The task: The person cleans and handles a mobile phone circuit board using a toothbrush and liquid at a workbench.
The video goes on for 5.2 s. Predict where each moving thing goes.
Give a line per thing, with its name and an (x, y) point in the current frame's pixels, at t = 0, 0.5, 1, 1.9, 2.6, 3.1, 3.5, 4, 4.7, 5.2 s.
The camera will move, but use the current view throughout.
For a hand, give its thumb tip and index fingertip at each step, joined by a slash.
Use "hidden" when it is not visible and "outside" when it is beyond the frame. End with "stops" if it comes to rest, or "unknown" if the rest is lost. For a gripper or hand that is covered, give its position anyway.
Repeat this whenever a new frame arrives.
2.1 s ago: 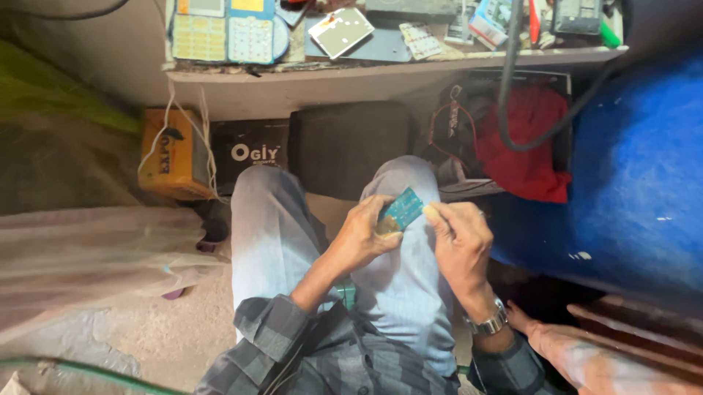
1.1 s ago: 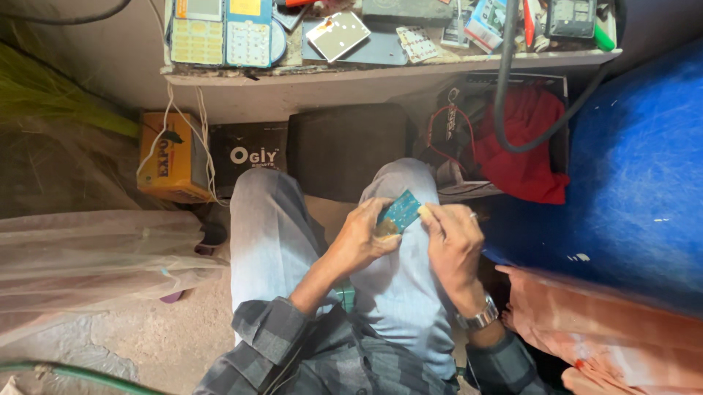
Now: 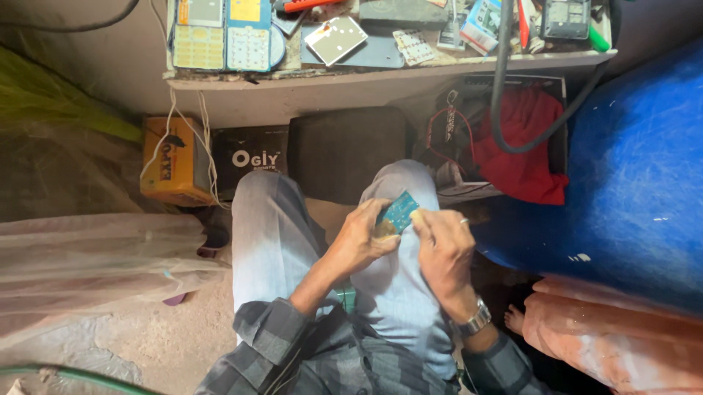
small pale yellow cleaning pad: (414, 215) (421, 207) (429, 209) (423, 215) (414, 210) (430, 204) (417, 218) (413, 206) (418, 206) (422, 204)
left hand: (396, 240)/(392, 203) (397, 239)/(391, 203) (398, 241)/(393, 204) (397, 244)/(395, 206) (395, 243)/(395, 207) (392, 245)/(395, 207) (384, 247)/(395, 205) stops
right hand: (417, 220)/(421, 213) (424, 214)/(428, 204) (429, 215)/(436, 208) (426, 221)/(429, 211) (416, 213)/(420, 205) (430, 209)/(435, 198) (422, 223)/(421, 211) (420, 210)/(418, 200) (421, 210)/(422, 201) (427, 207)/(427, 198)

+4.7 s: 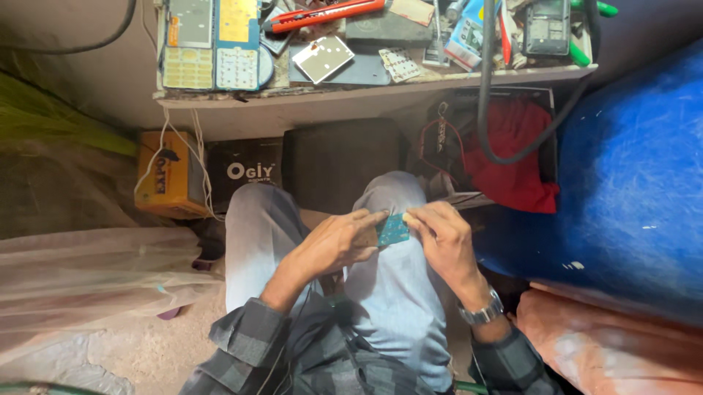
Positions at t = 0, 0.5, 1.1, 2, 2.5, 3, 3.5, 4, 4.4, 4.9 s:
small pale yellow cleaning pad: (408, 216) (412, 214) (408, 224) (402, 225) (389, 228) (406, 225) (407, 234) (410, 232) (414, 233) (408, 230)
right hand: (411, 220)/(412, 211) (417, 217)/(417, 208) (413, 228)/(412, 217) (410, 229)/(407, 220) (399, 235)/(395, 223) (412, 229)/(411, 218) (412, 239)/(412, 230) (411, 238)/(414, 226) (416, 241)/(418, 230) (411, 238)/(413, 227)

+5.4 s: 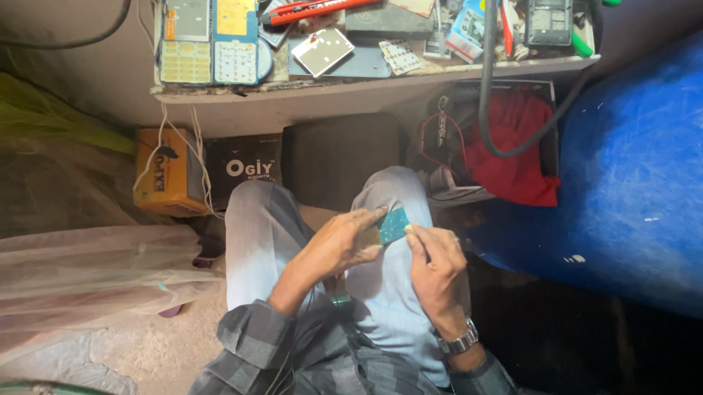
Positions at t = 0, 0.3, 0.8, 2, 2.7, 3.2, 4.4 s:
teal phone circuit board: (386, 228) (388, 228) (388, 228) (238, 166) (234, 150) (212, 217) (172, 64)
small pale yellow cleaning pad: (409, 228) (389, 238) (387, 239) hidden hidden hidden hidden
left hand: (377, 253)/(385, 208) (377, 255)/(385, 208) (378, 256)/(384, 208) (219, 166)/(254, 141) (218, 162)/(245, 130) (189, 221)/(224, 185) (216, 97)/(145, 39)
right hand: (411, 238)/(413, 226) (391, 248)/(393, 237) (390, 249)/(392, 237) (395, 50)/(396, 21) (314, 157)/(310, 144) (472, 17)/(469, 4) (395, 67)/(379, 52)

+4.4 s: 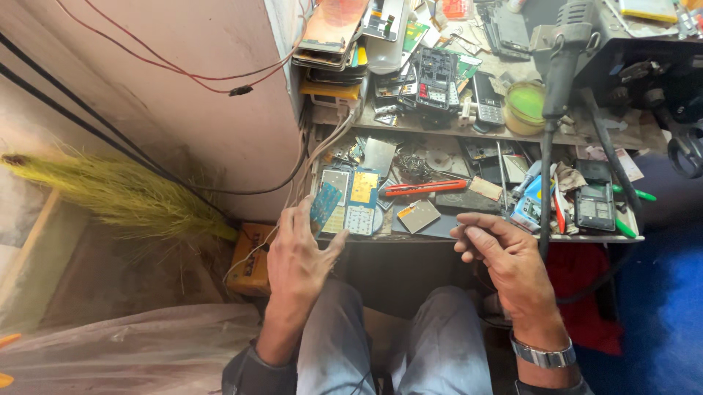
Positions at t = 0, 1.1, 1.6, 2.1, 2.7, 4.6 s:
teal phone circuit board: (322, 212) (294, 213) (300, 213) (297, 213) (297, 211) (365, 313)
left hand: (344, 234)/(311, 196) (327, 230)/(265, 194) (328, 231)/(272, 192) (325, 231)/(267, 194) (325, 227)/(269, 191) (365, 343)/(350, 288)
right hand: (473, 232)/(460, 218) (423, 228)/(415, 224) (356, 152)/(356, 156) (355, 153)/(351, 150) (354, 161)/(347, 159) outside

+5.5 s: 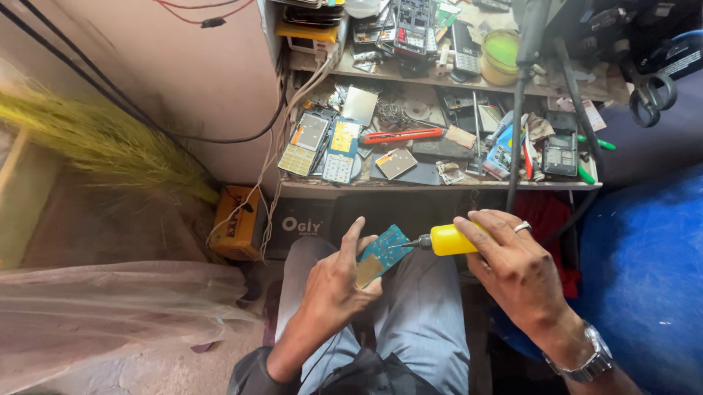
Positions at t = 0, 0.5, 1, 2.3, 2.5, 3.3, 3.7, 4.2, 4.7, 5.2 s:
teal phone circuit board: (379, 256) (379, 255) (381, 250) (368, 254) (369, 256) (377, 238) (383, 240) (379, 242) (378, 247) (371, 250)
red and white toothbrush: hidden hidden hidden hidden hidden (598, 127) (433, 252) (424, 273) (412, 273) (412, 261)
left hand: (377, 281)/(358, 216) (377, 283)/(359, 216) (376, 280)/(355, 211) (364, 279)/(345, 216) (365, 280)/(345, 220) (376, 258)/(358, 206) (386, 262)/(366, 207) (374, 268)/(351, 206) (376, 275)/(353, 207) (371, 273)/(341, 208)
right hand: (472, 249)/(458, 217) (480, 252)/(461, 220) (469, 262)/(466, 219) outside outside (616, 166)/(607, 163) (446, 264)/(439, 265) (448, 281)/(443, 273) (425, 283)/(422, 284) (420, 283)/(417, 281)

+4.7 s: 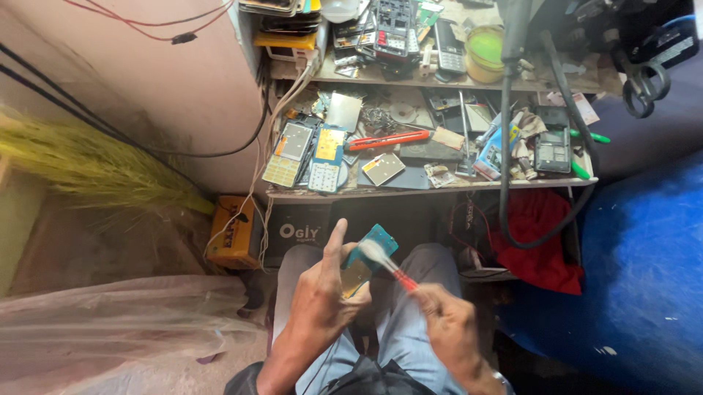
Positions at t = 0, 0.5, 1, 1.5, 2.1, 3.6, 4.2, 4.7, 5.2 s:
teal phone circuit board: (365, 259) (358, 262) (364, 271) (373, 280) (374, 279) (365, 275) stops
red and white toothbrush: (404, 281) (402, 270) (438, 269) (404, 293) (403, 287) (392, 295) (400, 280) (401, 281) (392, 291)
left hand: (365, 287)/(337, 220) (361, 285)/(324, 223) (373, 301)/(360, 256) (378, 294)/(378, 261) (377, 297)/(372, 251) (369, 293)/(362, 248) stops
right hand: (418, 291)/(415, 292) (411, 292)/(409, 290) (450, 280)/(443, 289) (423, 297)/(413, 277) (413, 290)/(404, 270) (410, 296)/(400, 280) (413, 301)/(398, 278) (415, 299)/(403, 282) (413, 301)/(396, 281)

